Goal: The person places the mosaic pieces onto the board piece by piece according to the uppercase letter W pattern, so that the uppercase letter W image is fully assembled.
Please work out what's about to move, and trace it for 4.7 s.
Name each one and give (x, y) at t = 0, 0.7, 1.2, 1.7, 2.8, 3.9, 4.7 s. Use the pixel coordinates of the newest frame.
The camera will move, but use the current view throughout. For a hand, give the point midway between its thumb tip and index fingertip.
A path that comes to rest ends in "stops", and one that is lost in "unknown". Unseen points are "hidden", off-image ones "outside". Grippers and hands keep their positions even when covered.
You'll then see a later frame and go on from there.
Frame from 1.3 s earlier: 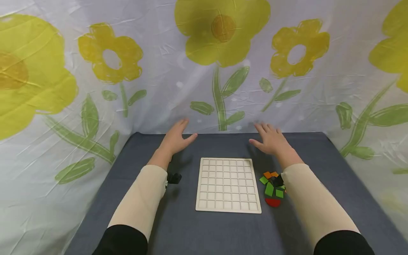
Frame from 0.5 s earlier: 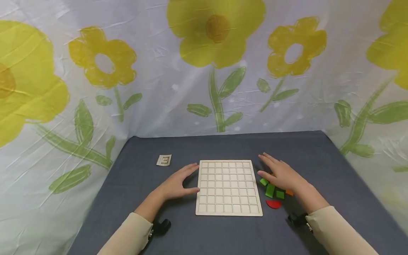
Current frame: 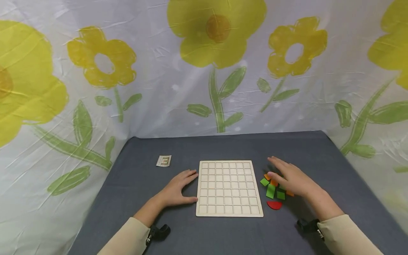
green square tile: hidden (285, 179) (285, 179) (285, 180) (268, 172) (241, 178) (242, 177)
right hand: (262, 166) (267, 172) (271, 178) (279, 180) (263, 173) (237, 179) (240, 179)

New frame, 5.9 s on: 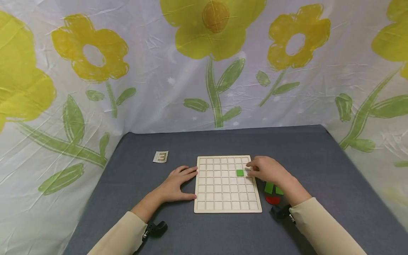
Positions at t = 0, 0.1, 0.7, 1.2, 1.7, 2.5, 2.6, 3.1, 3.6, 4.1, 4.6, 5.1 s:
orange square tile: hidden hidden hidden (273, 171) (274, 171) (264, 168) (262, 169) (250, 175) (242, 183) stops
right hand: (241, 170) (244, 170) (263, 170) (265, 169) (268, 170) (259, 169) (257, 170) (246, 176) (239, 183) stops

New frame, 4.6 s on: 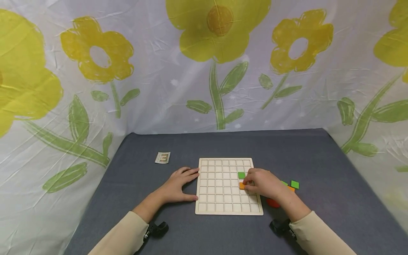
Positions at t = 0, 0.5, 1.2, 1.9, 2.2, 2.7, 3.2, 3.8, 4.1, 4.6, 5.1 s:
green square tile: (295, 184) (295, 184) (295, 184) (295, 184) (295, 184) (295, 184) (295, 184) (290, 182) (279, 181) (262, 184) (250, 191)
right hand: (239, 186) (238, 185) (240, 181) (262, 176) (273, 177) (285, 182) (290, 185) (285, 182) (275, 181) (258, 183) (247, 191)

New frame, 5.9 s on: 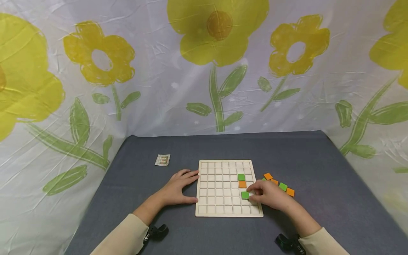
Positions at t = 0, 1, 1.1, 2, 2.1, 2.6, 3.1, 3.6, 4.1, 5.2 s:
red quarter-circle tile: (278, 205) (278, 205) (278, 205) (278, 205) (278, 205) (278, 205) (278, 205) (278, 205) (279, 204) (250, 200)
right hand: (242, 194) (239, 192) (239, 192) (254, 184) (256, 183) (269, 192) (271, 205) (271, 205) (272, 203) (245, 199)

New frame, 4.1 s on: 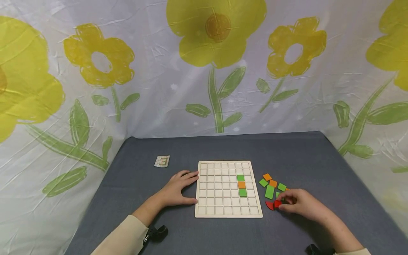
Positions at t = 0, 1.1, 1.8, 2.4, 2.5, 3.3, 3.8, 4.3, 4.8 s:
red quarter-circle tile: (278, 204) (250, 200) (245, 204) (244, 201) stops
right hand: (271, 203) (244, 200) (240, 203) (239, 200) (239, 200) (245, 195) (256, 186) (262, 178) (263, 174)

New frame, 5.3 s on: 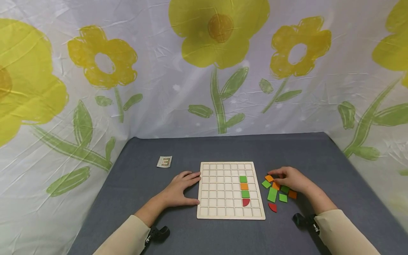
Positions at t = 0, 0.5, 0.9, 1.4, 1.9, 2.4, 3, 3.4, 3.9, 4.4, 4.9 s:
green square tile: (285, 190) (285, 190) (285, 190) (285, 190) (285, 189) (286, 187) (272, 186) (254, 191) (239, 202) stops
right hand: (264, 176) (264, 177) (265, 177) (275, 186) (281, 190) (282, 188) (269, 186) (252, 190) (238, 201) (235, 203) (234, 202)

